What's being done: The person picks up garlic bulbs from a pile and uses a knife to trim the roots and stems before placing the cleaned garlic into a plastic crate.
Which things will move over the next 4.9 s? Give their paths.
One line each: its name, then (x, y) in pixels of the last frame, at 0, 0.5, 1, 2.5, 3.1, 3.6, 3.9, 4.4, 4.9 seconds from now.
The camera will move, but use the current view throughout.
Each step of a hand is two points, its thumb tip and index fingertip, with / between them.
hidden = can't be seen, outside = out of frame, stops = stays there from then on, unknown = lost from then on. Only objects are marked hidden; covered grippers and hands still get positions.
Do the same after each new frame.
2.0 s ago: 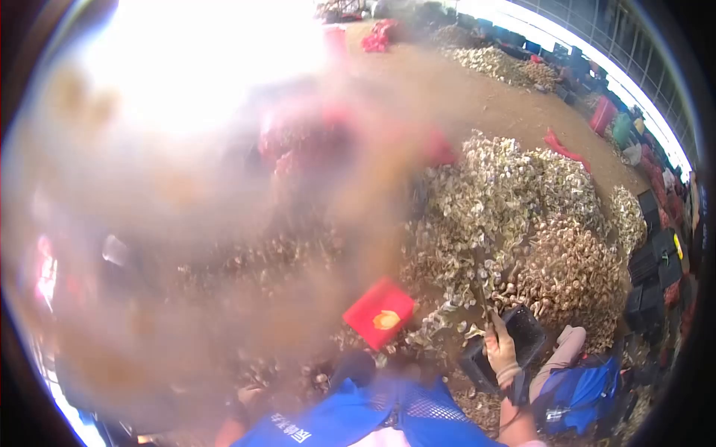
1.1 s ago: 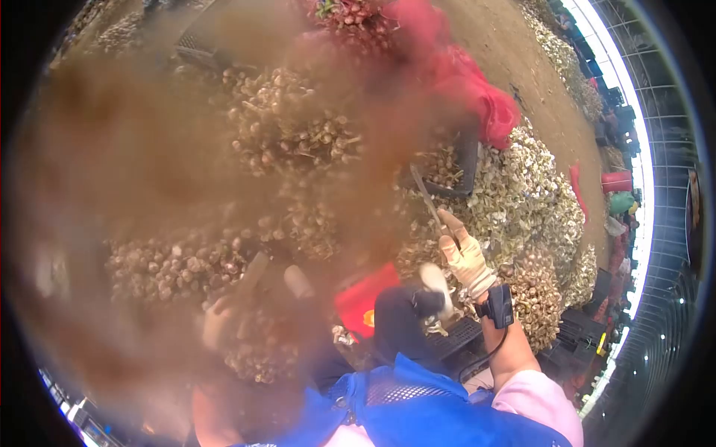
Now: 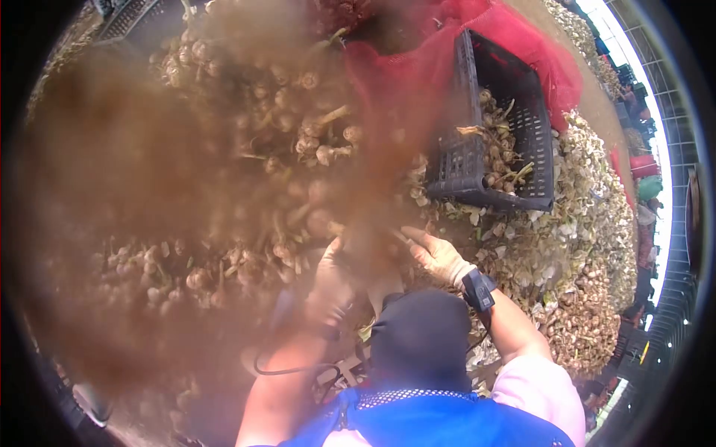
narrow metal knife: (394, 234) (416, 238) hidden (411, 227) hidden hidden hidden hidden hidden
rectangular sharpening stone: (362, 253) (387, 240) (389, 249) (385, 249) (383, 251) (392, 248) stops
left hand: (339, 237)/(363, 237) (383, 260)/(364, 206) (389, 274)/(381, 225) (385, 285)/(366, 227) (380, 279)/(372, 224) (391, 277)/(387, 217) (388, 276)/(387, 217) (388, 275)/(388, 216) (382, 275)/(382, 218)
right hand: (414, 249)/(408, 229) (427, 252)/(422, 232) (417, 253)/(410, 238) (421, 252)/(411, 240) (412, 260)/(405, 248) (414, 260)/(407, 248) (412, 268)/(404, 257) (416, 268)/(408, 256) (422, 274)/(415, 260)

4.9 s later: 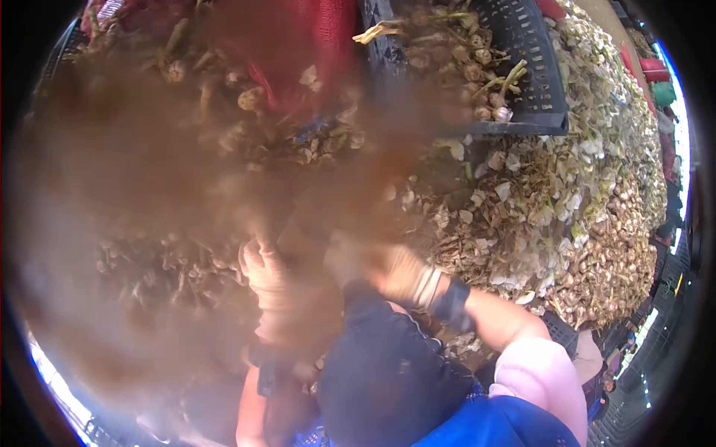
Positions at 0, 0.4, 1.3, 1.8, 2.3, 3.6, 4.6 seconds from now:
narrow metal knife: hidden hidden (344, 201) (338, 217) (346, 229) hidden hidden
rectangular sharpening stone: (304, 237) (307, 234) (318, 207) (321, 213) stops
left hand: (309, 271)/(253, 219) (320, 272)/(256, 217) (327, 254)/(320, 229) (331, 245)/(309, 211) (337, 246)/(318, 210) (327, 241)/(314, 208) (329, 242)/(315, 208)
right hand: (367, 258)/(358, 237) (366, 224)/(356, 207) (370, 222)/(361, 200) (363, 229)/(350, 210) (367, 241)/(359, 226) (362, 231)/(360, 219) (362, 236)/(358, 223)

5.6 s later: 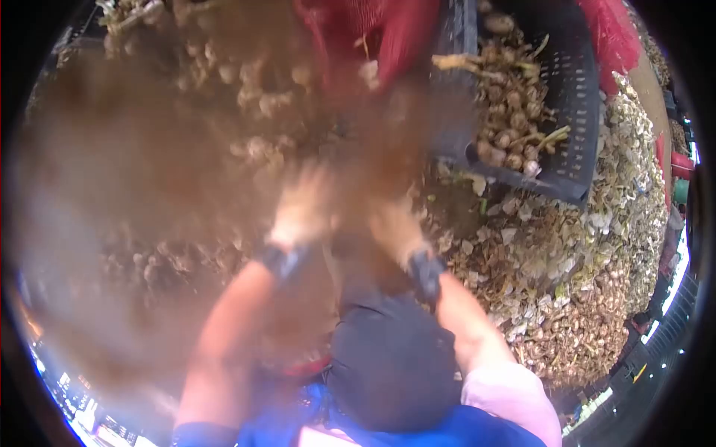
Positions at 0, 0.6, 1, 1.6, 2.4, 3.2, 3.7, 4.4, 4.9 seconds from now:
narrow metal knife: hidden (357, 184) (366, 184) (372, 194) (371, 192) (371, 193) (371, 195) (372, 213) (368, 196)
left hand: (338, 220)/(332, 183) (351, 212)/(339, 175) (354, 214)/(344, 176) (356, 218)/(344, 181) (360, 212)/(349, 176) (359, 252)/(354, 216) (362, 218)/(349, 177) (366, 233)/(350, 196) (361, 223)/(347, 184)
right hand: (373, 224)/(373, 207) (387, 217)/(373, 199) (393, 217)/(380, 196) (394, 215)/(383, 198) (389, 214)/(378, 195) (393, 255)/(389, 238) (389, 223)/(382, 207) (393, 236)/(386, 215) (389, 223)/(380, 200)

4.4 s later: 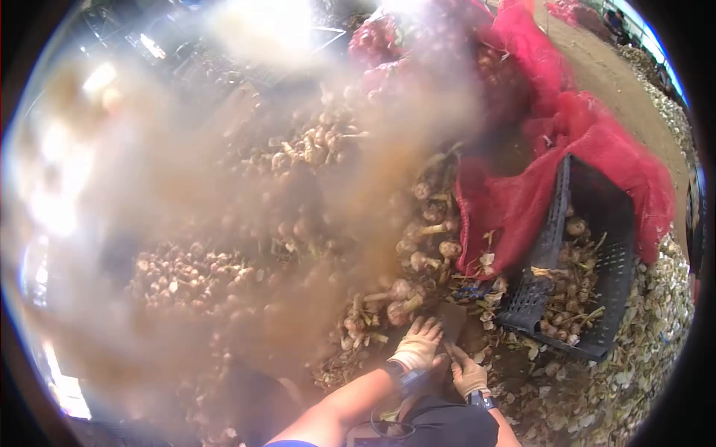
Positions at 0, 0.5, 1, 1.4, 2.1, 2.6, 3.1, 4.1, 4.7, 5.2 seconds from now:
narrow metal knife: (449, 346) (451, 334) (444, 344) (446, 362) (446, 356) (451, 358) (451, 335) (452, 327) (456, 343) (467, 354)
left hand: (442, 357)/(440, 331) (440, 350)/(440, 323) (437, 356)/(436, 328) (435, 369)/(438, 345) (433, 366)/(438, 340) (431, 364)/(440, 335) (442, 349)/(442, 325) (439, 343)/(439, 316) (436, 355)/(439, 327) (396, 356)/(397, 339)
right hand: (456, 366)/(456, 351) (458, 355)/(457, 340) (449, 362)/(448, 346) (448, 363)/(448, 346) (454, 373)/(451, 355) (453, 371)/(455, 360) (456, 359)/(456, 343) (461, 350)/(457, 334) (461, 371)/(466, 347) (458, 385)/(474, 361)

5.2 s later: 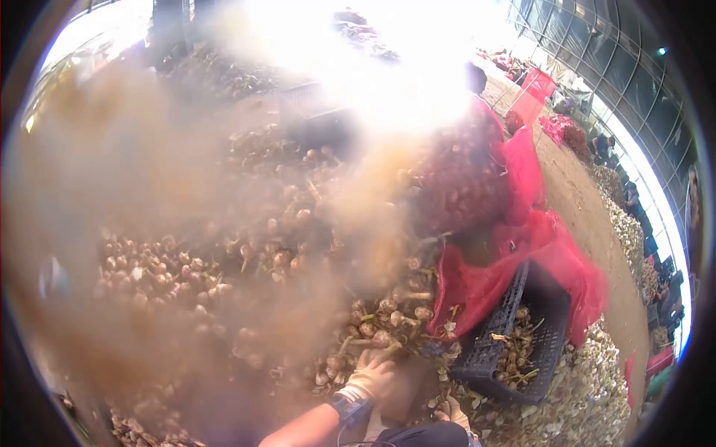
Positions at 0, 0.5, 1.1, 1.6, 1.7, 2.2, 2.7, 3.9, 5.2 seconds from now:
narrow metal knife: (443, 391) (425, 391) (421, 397) (415, 404) (416, 401) (422, 385) (421, 399) (424, 381) hidden
left hand: (392, 390)/(392, 376) (397, 392)/(403, 381) (411, 406)/(414, 382) (409, 399)/(415, 378) (418, 387)/(423, 367) (423, 389)/(423, 369) (417, 401)/(418, 378) (423, 388)/(422, 368) (422, 379)/(424, 359)
right hand: (436, 414)/(448, 397) (431, 397)/(424, 394) (421, 406)/(419, 405) (420, 410)/(422, 404) (423, 399)/(424, 393) (420, 404)/(421, 399) (423, 403)/(421, 397) (424, 402)/(420, 400) (425, 393)/(427, 387)

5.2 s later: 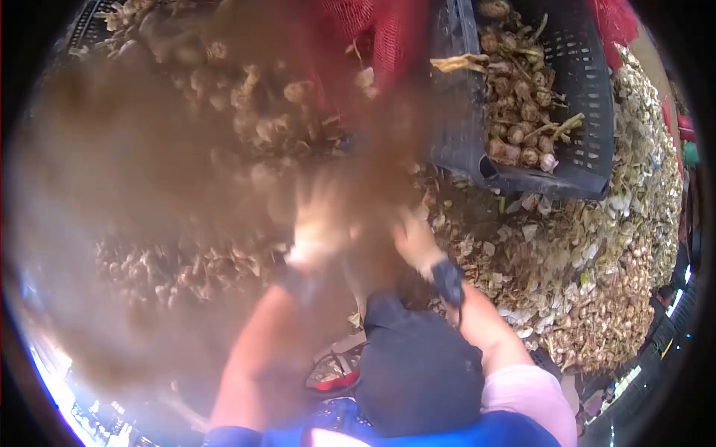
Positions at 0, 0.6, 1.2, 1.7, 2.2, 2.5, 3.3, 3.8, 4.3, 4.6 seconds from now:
left hand: (362, 219)/(347, 181) (361, 259)/(351, 221) (359, 224)/(348, 186) (359, 261)/(350, 225) (359, 212)/(346, 178) (362, 240)/(351, 202) (359, 223)/(349, 185) (360, 244)/(352, 206) (364, 251)/(355, 214) (362, 260)/(356, 223)
right hand: (392, 226)/(394, 211) (397, 263)/(401, 241) (392, 235)/(395, 219) (393, 264)/(394, 248) (390, 223)/(392, 212) (393, 242)/(398, 226) (391, 231)/(395, 216) (394, 251)/(397, 238) (395, 257)/(397, 243) (393, 261)/(397, 244)

